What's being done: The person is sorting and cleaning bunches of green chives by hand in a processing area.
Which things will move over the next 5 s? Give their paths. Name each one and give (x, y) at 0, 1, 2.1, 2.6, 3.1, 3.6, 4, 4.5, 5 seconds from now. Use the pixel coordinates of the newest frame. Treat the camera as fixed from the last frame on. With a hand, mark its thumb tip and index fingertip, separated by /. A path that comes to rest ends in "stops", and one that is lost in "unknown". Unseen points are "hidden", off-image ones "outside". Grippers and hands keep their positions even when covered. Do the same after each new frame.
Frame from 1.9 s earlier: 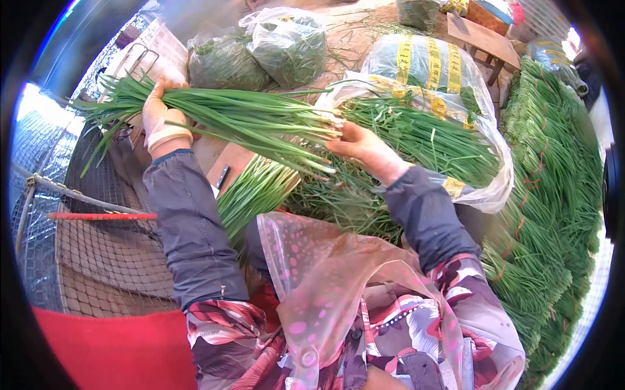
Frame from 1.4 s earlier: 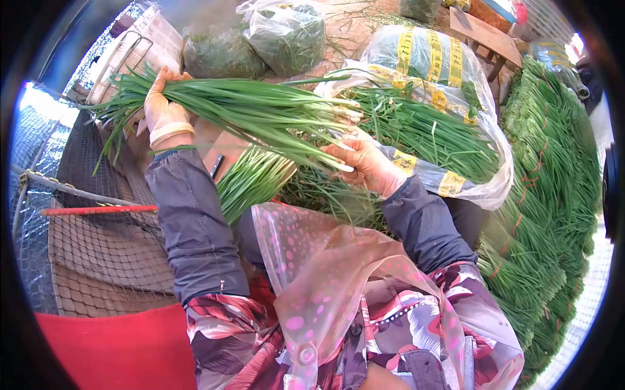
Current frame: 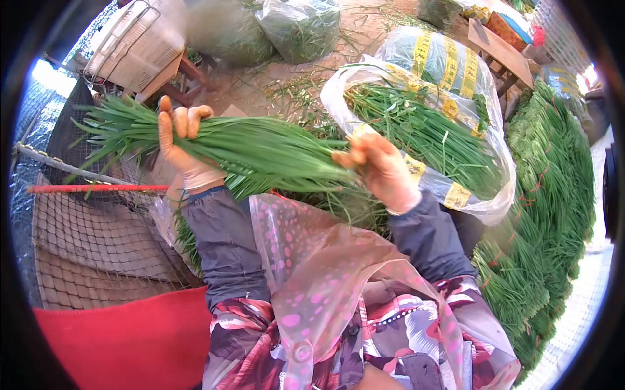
bunch of green chives: (239, 146) (323, 168) (294, 189) (269, 210) (284, 218) (275, 221) (268, 237) (274, 224) (282, 226)
left hand: (156, 122)/(158, 103) (257, 178)/(243, 140) (291, 228)/(284, 202) (273, 259)/(269, 227) (286, 260)/(284, 238) (278, 265)/(277, 237) (263, 279)/(263, 255) (279, 269)/(277, 245) (285, 272)/(285, 252)
right hand: (375, 159)/(357, 155) (321, 132)/(307, 123) (314, 157)/(311, 160) (366, 143)/(363, 140) (308, 184)/(310, 154) (300, 197)/(299, 188) (357, 164)/(360, 166) (308, 190)/(306, 194) (306, 196)/(304, 199)

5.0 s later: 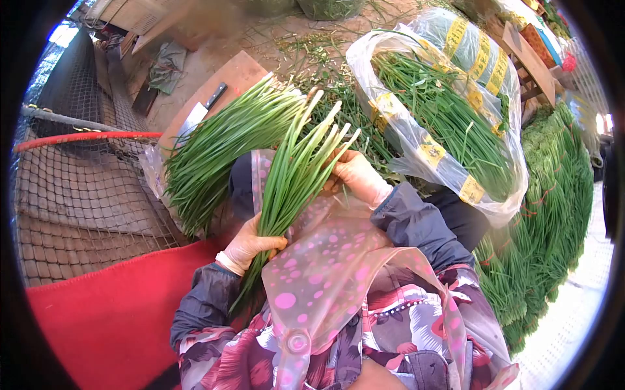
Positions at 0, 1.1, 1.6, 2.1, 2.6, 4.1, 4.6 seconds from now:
bunch of green chives: (288, 190) (286, 180) (295, 192) (282, 187) (281, 179) (279, 198) (279, 192)
left hand: (285, 243)/(286, 219) (284, 225)/(283, 201) (270, 224)/(271, 193) (250, 221)/(259, 184) (247, 208)/(255, 174) (230, 214)/(249, 185) (245, 201)/(268, 176)
right hand: (321, 160)/(317, 163) (364, 144)/(371, 135) (319, 160)/(309, 128) (337, 156)/(345, 145) (380, 160)/(385, 153) (349, 165)/(348, 164) (318, 165)/(324, 175)

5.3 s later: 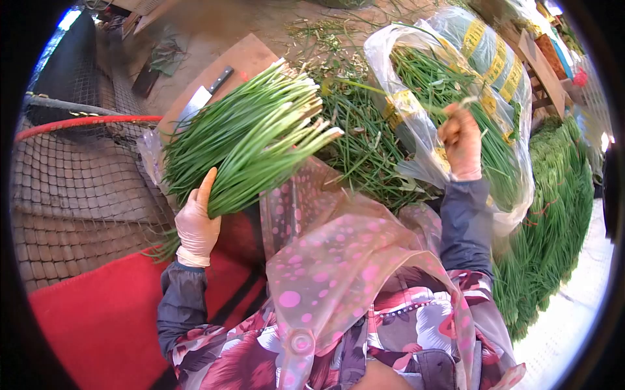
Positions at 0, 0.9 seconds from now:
bunch of green chives: (246, 175) (293, 186)
left hand: (216, 205)/(213, 167) (286, 228)/(292, 220)
right hand: (455, 114)/(450, 121) (346, 138)/(347, 114)

